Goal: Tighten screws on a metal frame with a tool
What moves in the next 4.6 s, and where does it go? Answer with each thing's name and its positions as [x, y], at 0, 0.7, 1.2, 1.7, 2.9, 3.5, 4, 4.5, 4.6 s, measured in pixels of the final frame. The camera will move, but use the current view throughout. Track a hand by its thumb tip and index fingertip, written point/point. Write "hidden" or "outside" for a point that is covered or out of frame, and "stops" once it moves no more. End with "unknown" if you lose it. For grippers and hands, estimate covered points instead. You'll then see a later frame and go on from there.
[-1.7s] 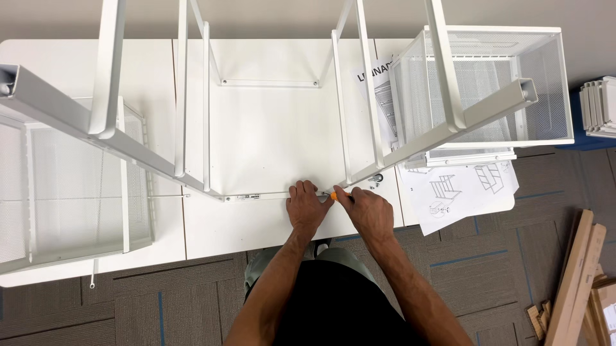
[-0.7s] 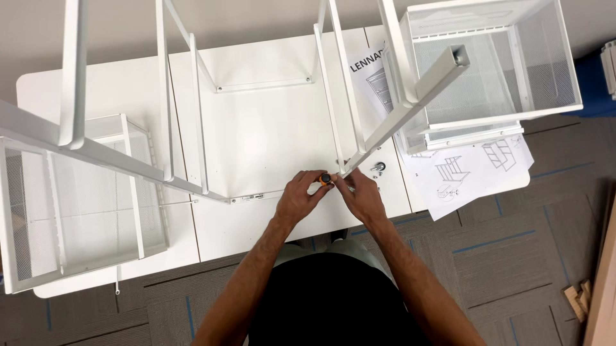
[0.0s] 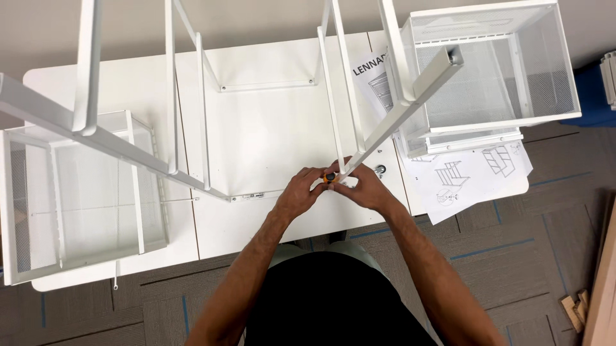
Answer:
left hand: [328, 185]/[329, 173] [337, 191]/[312, 183] [335, 193]/[308, 178] stops

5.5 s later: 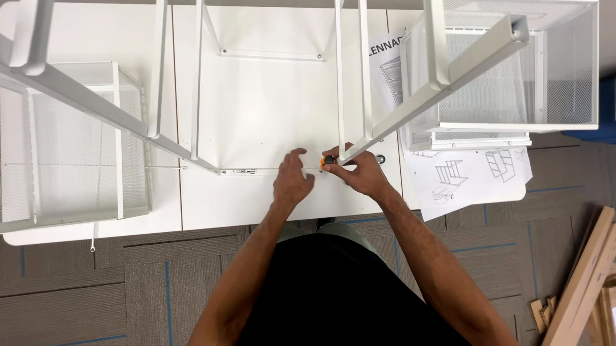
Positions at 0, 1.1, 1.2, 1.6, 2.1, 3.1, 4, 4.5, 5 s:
white metal frame: [269, 85] [269, 85] [269, 85] [266, 90] [264, 90] [265, 88] [263, 90] [260, 88] [258, 92]
left hand: [309, 176]/[304, 153] [325, 168]/[336, 153] [332, 173]/[338, 153] [326, 171]/[330, 157] [326, 170]/[329, 153] [317, 156]/[320, 145] [325, 166]/[331, 151] [334, 173]/[330, 157] [323, 171]/[330, 158]
right hand: [326, 168]/[326, 154] [338, 164]/[337, 149] [335, 166]/[336, 148] [323, 175]/[326, 171] stops

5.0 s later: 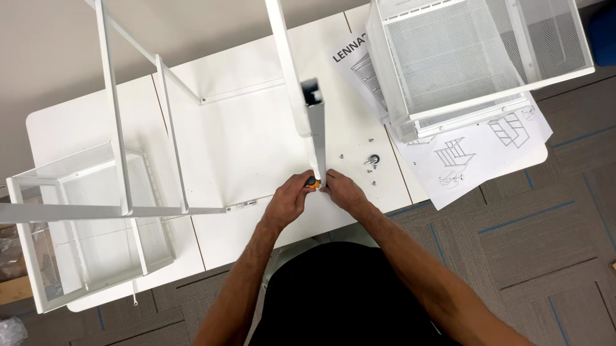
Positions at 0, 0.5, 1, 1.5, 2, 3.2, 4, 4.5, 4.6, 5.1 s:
orange and black screwdriver: [313, 183] [311, 182] [310, 183] [311, 180] [314, 182] [311, 181] [328, 157] [335, 161] [336, 162] [339, 168]
white metal frame: [244, 125] [244, 121] [243, 123] [245, 121] [249, 120] [239, 122] [255, 109] [265, 106] [266, 108] [270, 110]
left hand: [312, 187]/[315, 174] [319, 186]/[310, 174] [317, 186]/[308, 173] [316, 187]/[317, 170] [317, 186]/[315, 172] [312, 186]/[313, 170] [332, 169]/[329, 150] [302, 189]/[302, 178] stops
right hand: [321, 189]/[326, 185] [321, 188]/[326, 185] [322, 189]/[327, 185] [321, 187]/[326, 184] [318, 188]/[324, 184] [325, 174]/[328, 162] [347, 173]/[329, 167] [359, 154]/[342, 156] [348, 161]/[344, 153] [359, 173]/[350, 167]

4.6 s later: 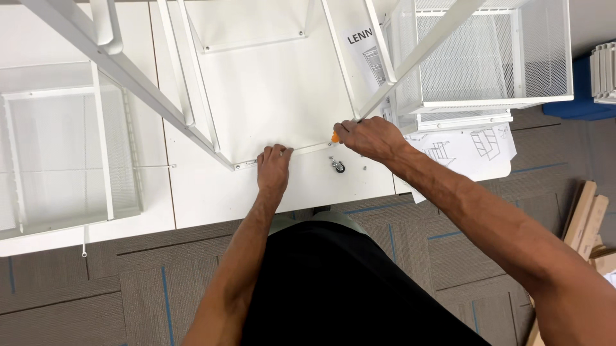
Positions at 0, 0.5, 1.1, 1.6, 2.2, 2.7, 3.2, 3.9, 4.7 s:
orange and black screwdriver: [336, 136] [339, 143] [337, 144] [344, 139] [343, 138] [348, 140] [335, 134] [346, 139] [334, 133]
white metal frame: [269, 69] [275, 72] [283, 77] [286, 76] [283, 78] [279, 74] [277, 76] [276, 65] [273, 66]
left hand: [285, 162]/[289, 152] [285, 159]/[289, 152] [287, 161]/[291, 154] [285, 160]/[289, 153] [286, 160]/[290, 153] [285, 158]/[289, 152] [285, 159]/[289, 152] [283, 160]/[290, 151] [337, 139]/[337, 125]
right hand: [349, 137]/[345, 129] [358, 150]/[350, 144] [334, 142]/[361, 153] [351, 145]/[349, 132] [336, 136]/[359, 142] [348, 142]/[352, 135] [329, 141]/[347, 136] [346, 145]/[355, 135] [354, 117]/[374, 95]

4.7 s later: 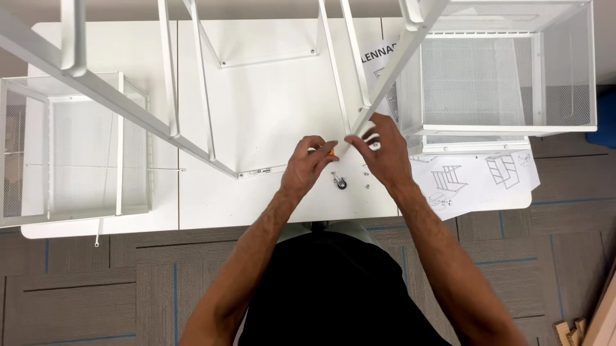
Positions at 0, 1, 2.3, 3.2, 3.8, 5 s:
orange and black screwdriver: [331, 151] [338, 147] [337, 156] [338, 159] [336, 155] [376, 171]
left hand: [334, 156]/[335, 143] [342, 154]/[331, 126] [314, 169]/[312, 165] [329, 160]/[318, 163] [324, 165]/[321, 163] [313, 176]/[314, 170]
right hand: [346, 137]/[367, 116] [342, 152]/[347, 145] [344, 162]/[344, 151] [338, 165]/[343, 154] [335, 160]/[351, 162] [375, 155]/[374, 157]

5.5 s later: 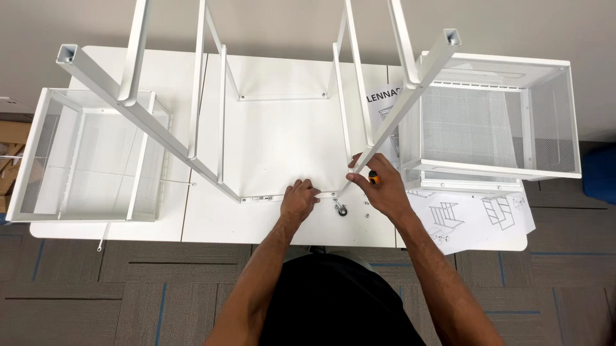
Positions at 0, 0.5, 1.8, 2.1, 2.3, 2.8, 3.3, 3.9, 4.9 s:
orange and black screwdriver: [373, 178] [373, 179] [356, 164] [363, 159] [380, 134] [355, 153] [309, 202] [359, 178] [375, 167]
white metal frame: [284, 117] [284, 118] [274, 84] [280, 85] [287, 84] [272, 83] [272, 85] [279, 72] [280, 80]
left hand: [317, 198]/[317, 193] [243, 192]/[221, 195] [221, 158]/[216, 157] [229, 173]/[228, 167] [266, 199]/[269, 190] [269, 196]/[275, 186] [159, 98]/[151, 74] [185, 140]/[183, 130] [198, 144]/[197, 134]
right hand: [348, 174]/[350, 163] [347, 176]/[350, 164] [330, 156]/[339, 146] [341, 148]/[352, 137] [367, 125]/[372, 117] [342, 145]/[337, 136] [289, 194]/[291, 188] [346, 169]/[350, 161] [356, 161]/[362, 157]

